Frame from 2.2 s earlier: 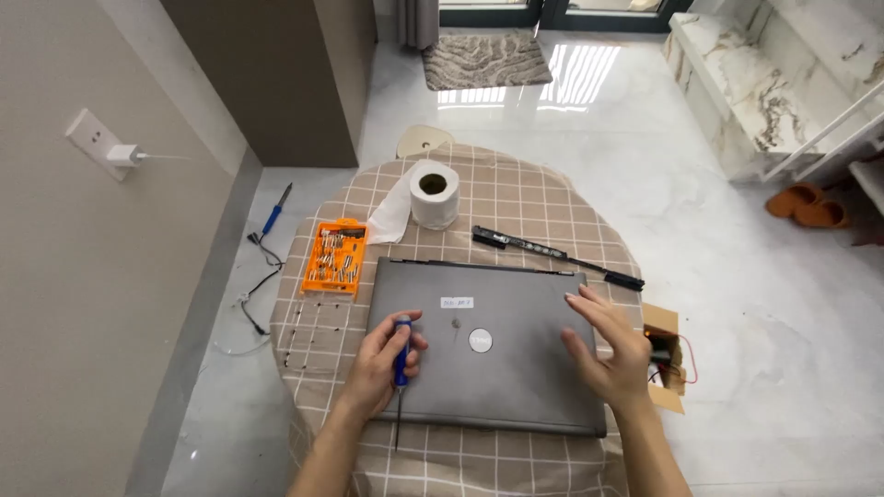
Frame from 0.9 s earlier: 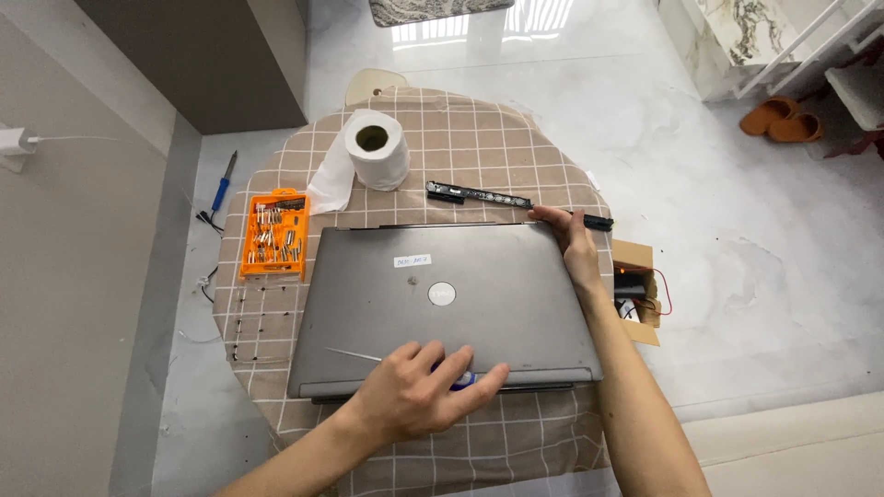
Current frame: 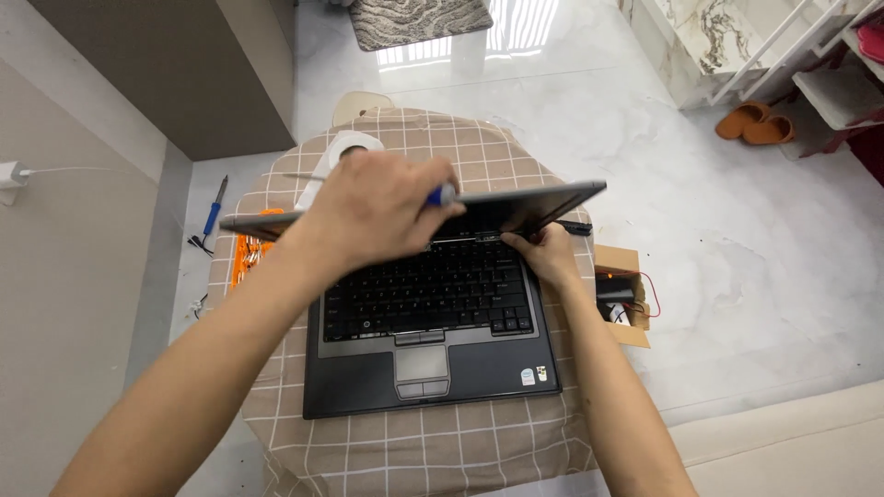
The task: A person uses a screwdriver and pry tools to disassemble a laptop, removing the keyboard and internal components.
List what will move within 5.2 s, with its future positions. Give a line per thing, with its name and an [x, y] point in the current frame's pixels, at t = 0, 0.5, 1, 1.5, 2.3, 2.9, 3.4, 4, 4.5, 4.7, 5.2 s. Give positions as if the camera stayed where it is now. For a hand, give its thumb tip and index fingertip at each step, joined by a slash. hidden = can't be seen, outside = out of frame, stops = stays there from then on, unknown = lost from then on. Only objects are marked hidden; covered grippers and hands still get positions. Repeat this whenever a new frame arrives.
gray Dell laptop: [431, 287] [417, 254] [418, 244] stops
blue-handled screwdriver: [434, 195] [412, 93] [408, 60] outside [221, 104] [207, 163] [225, 133] [277, 146] [294, 216] stops
toilet paper roll: [354, 149] hidden hidden hidden hidden [237, 166] [222, 169] stops
long gray hinge cover strip: [577, 228] [577, 228] [577, 228] [577, 228] [577, 228] [577, 228] [577, 228] [577, 228] [540, 202] [537, 204] [711, 150]
left hand: [450, 209]/[441, 182] [445, 114]/[428, 116] [439, 86]/[424, 88] [284, 15]/[270, 10] [297, 149]/[292, 144] [243, 180]/[223, 169] [264, 120]/[257, 105] [312, 148]/[295, 148] [322, 234]/[307, 216] stops
right hand: [507, 237]/[513, 226] [502, 234]/[511, 233] [506, 221]/[514, 197] [507, 221]/[517, 201] [505, 221]/[516, 199] [505, 220]/[517, 198] [503, 208]/[515, 185] [513, 188]/[522, 172] [548, 196]/[544, 199] [532, 215]/[534, 200] [650, 234]/[640, 233]

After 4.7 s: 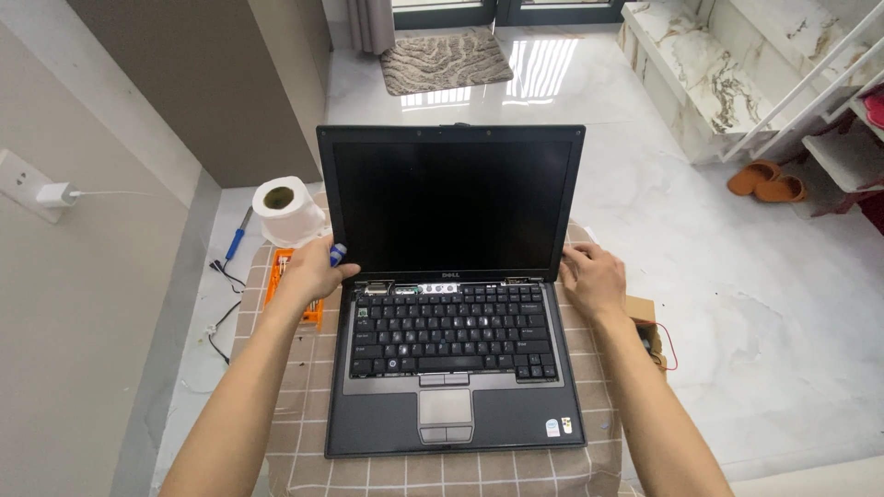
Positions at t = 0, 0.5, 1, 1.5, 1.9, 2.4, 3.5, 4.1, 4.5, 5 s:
blue-handled screwdriver: [336, 254] [335, 255] [325, 277] [333, 271] [332, 265] stops
long gray hinge cover strip: [565, 254] [742, 217] [451, 355] [463, 368] stops
left hand: [359, 272]/[347, 250] [358, 274]/[346, 251] [347, 291]/[339, 270] [349, 286]/[340, 270] [350, 284]/[343, 269] [347, 284]/[341, 265] [349, 283]/[338, 263] [348, 283]/[334, 272] [345, 281]/[335, 276] [349, 281]/[335, 262]
right hand: [559, 264]/[561, 249] [680, 292]/[670, 290] [503, 351]/[519, 350] [530, 269]/[540, 246] [532, 272]/[534, 260] [535, 271]/[538, 263] [552, 231]/[549, 244] [544, 233]/[543, 249] [544, 239]/[542, 253] [533, 248]/[539, 248]

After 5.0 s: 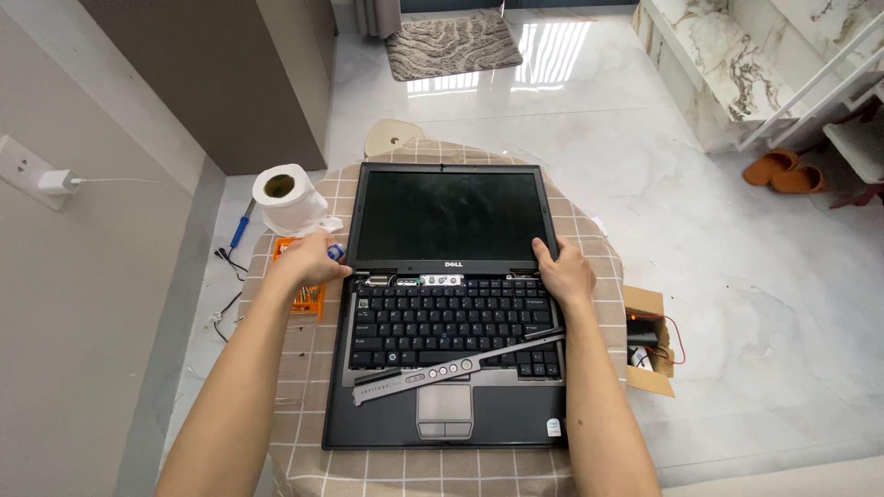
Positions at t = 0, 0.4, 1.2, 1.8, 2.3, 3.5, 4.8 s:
blue-handled screwdriver: [334, 253] [331, 257] [286, 361] [358, 372] [385, 458] [424, 403] [448, 337]
long gray hinge cover strip: [460, 364] [460, 364] [468, 338] [438, 241] stops
left hand: [349, 274]/[335, 253] [353, 276]/[331, 261] [284, 340]/[297, 325] [376, 386]/[368, 366] [399, 473]/[399, 476] [440, 412]/[444, 384] [462, 342]/[451, 323]
right hand: [538, 241]/[545, 241] [539, 240]/[547, 240] [508, 336]/[509, 333] [456, 248]/[453, 230] [456, 374]/[434, 300] [490, 367]/[448, 330] [519, 374]/[464, 330]

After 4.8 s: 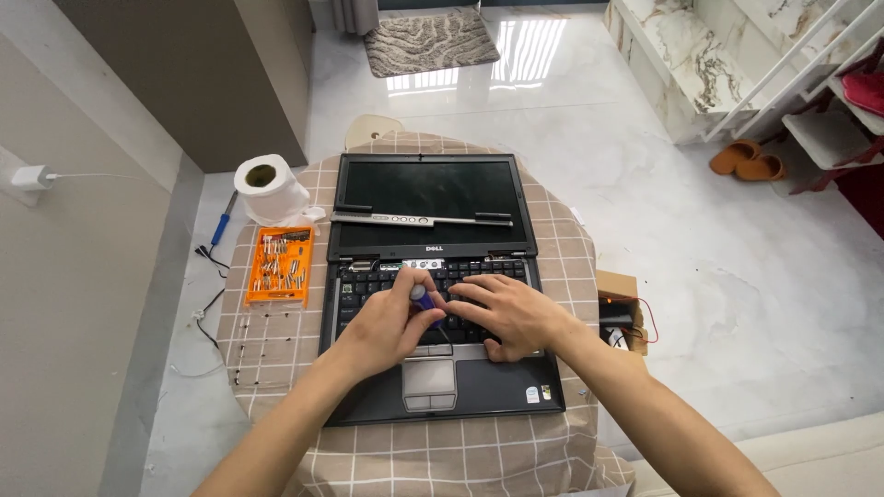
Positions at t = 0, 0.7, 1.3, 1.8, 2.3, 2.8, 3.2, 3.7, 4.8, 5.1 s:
blue-handled screwdriver: [428, 305] [425, 291] [443, 284] [487, 314] [468, 297] [481, 373] [504, 368] [418, 318] [420, 317] [456, 401]
left hand: [442, 310]/[431, 292] [436, 306]/[430, 276] [456, 296]/[440, 258] [493, 324]/[493, 304] [475, 315]/[482, 275] [484, 383]/[496, 387] [502, 379]/[516, 377] [431, 331]/[420, 293] [435, 335]/[423, 301] [477, 418]/[476, 424]
right hand: [498, 344]/[445, 305] [484, 349]/[448, 261] [488, 332]/[453, 259] [490, 328]/[455, 266] [504, 346]/[458, 279] [499, 345]/[445, 271] [489, 346]/[450, 266] [478, 343]/[445, 265] [473, 341]/[444, 307] [479, 319]/[465, 285]

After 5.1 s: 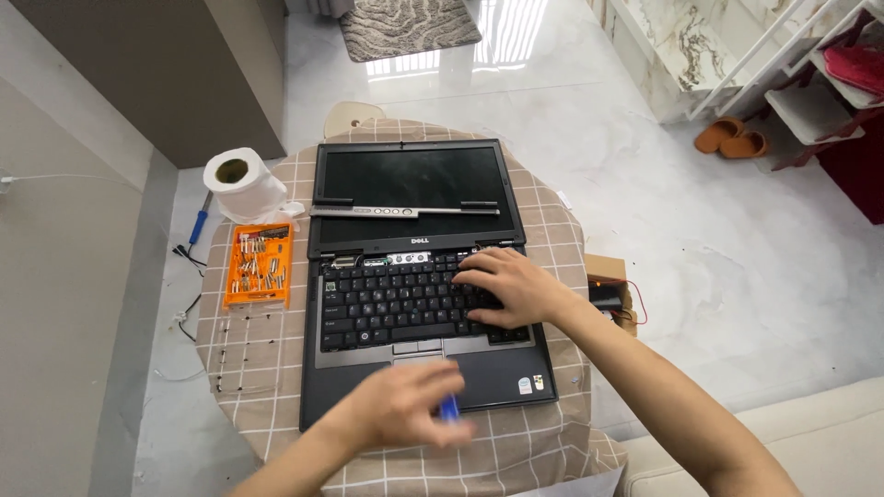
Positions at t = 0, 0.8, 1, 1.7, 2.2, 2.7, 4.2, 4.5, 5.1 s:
blue-handled screwdriver: [447, 403] [493, 306] [493, 282] [510, 292] [515, 406] [474, 309] [489, 382] [483, 399] [432, 328]
left hand: [470, 419]/[469, 426] [502, 317]/[502, 288] [496, 301]/[496, 260] [514, 309]/[517, 280] [531, 442]/[530, 464] [486, 326]/[479, 293] [505, 391]/[508, 398] [497, 415]/[495, 441] [440, 338]/[434, 316]
right hand: [469, 315]/[453, 280] [489, 277]/[484, 257] [497, 272]/[491, 256] [505, 275]/[495, 262] [491, 266]/[492, 253] [484, 264]/[485, 254] [488, 266]/[490, 255] [480, 244]/[490, 250] [464, 333]/[429, 276]

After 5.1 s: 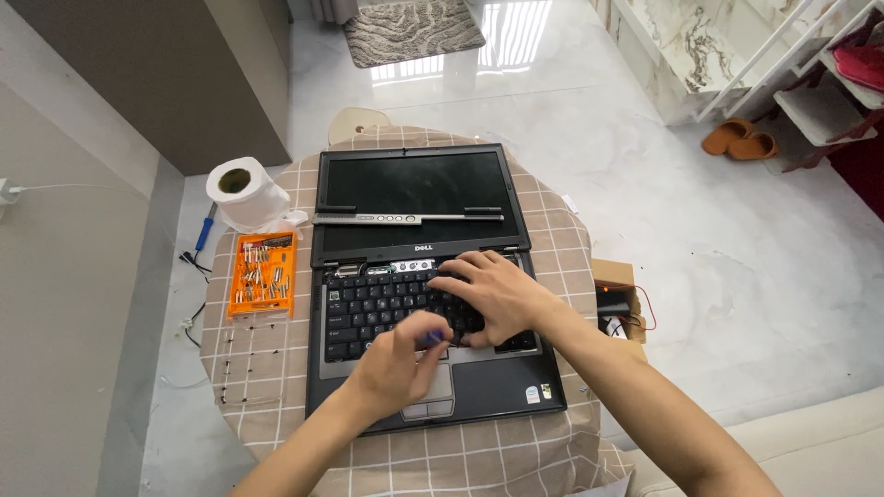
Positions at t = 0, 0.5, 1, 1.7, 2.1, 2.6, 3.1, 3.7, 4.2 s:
blue-handled screwdriver: [434, 337] [438, 398] [366, 325] [303, 349] [332, 287] [340, 272] [329, 267] [322, 268] [313, 277]
left hand: [442, 347]/[436, 325] [461, 411]/[455, 401] [378, 336]/[372, 304] [327, 357]/[299, 323] [353, 301]/[341, 274] [358, 282]/[348, 275] [349, 273]/[341, 279] [348, 274]/[333, 287] [336, 279]/[319, 288]
right hand: [467, 340]/[431, 283] [475, 346]/[417, 292] [472, 343]/[404, 291] [459, 345]/[414, 300] [440, 285]/[451, 258] [433, 258]/[453, 260] [489, 250]/[490, 251] [511, 245]/[517, 255] [507, 240]/[510, 240]

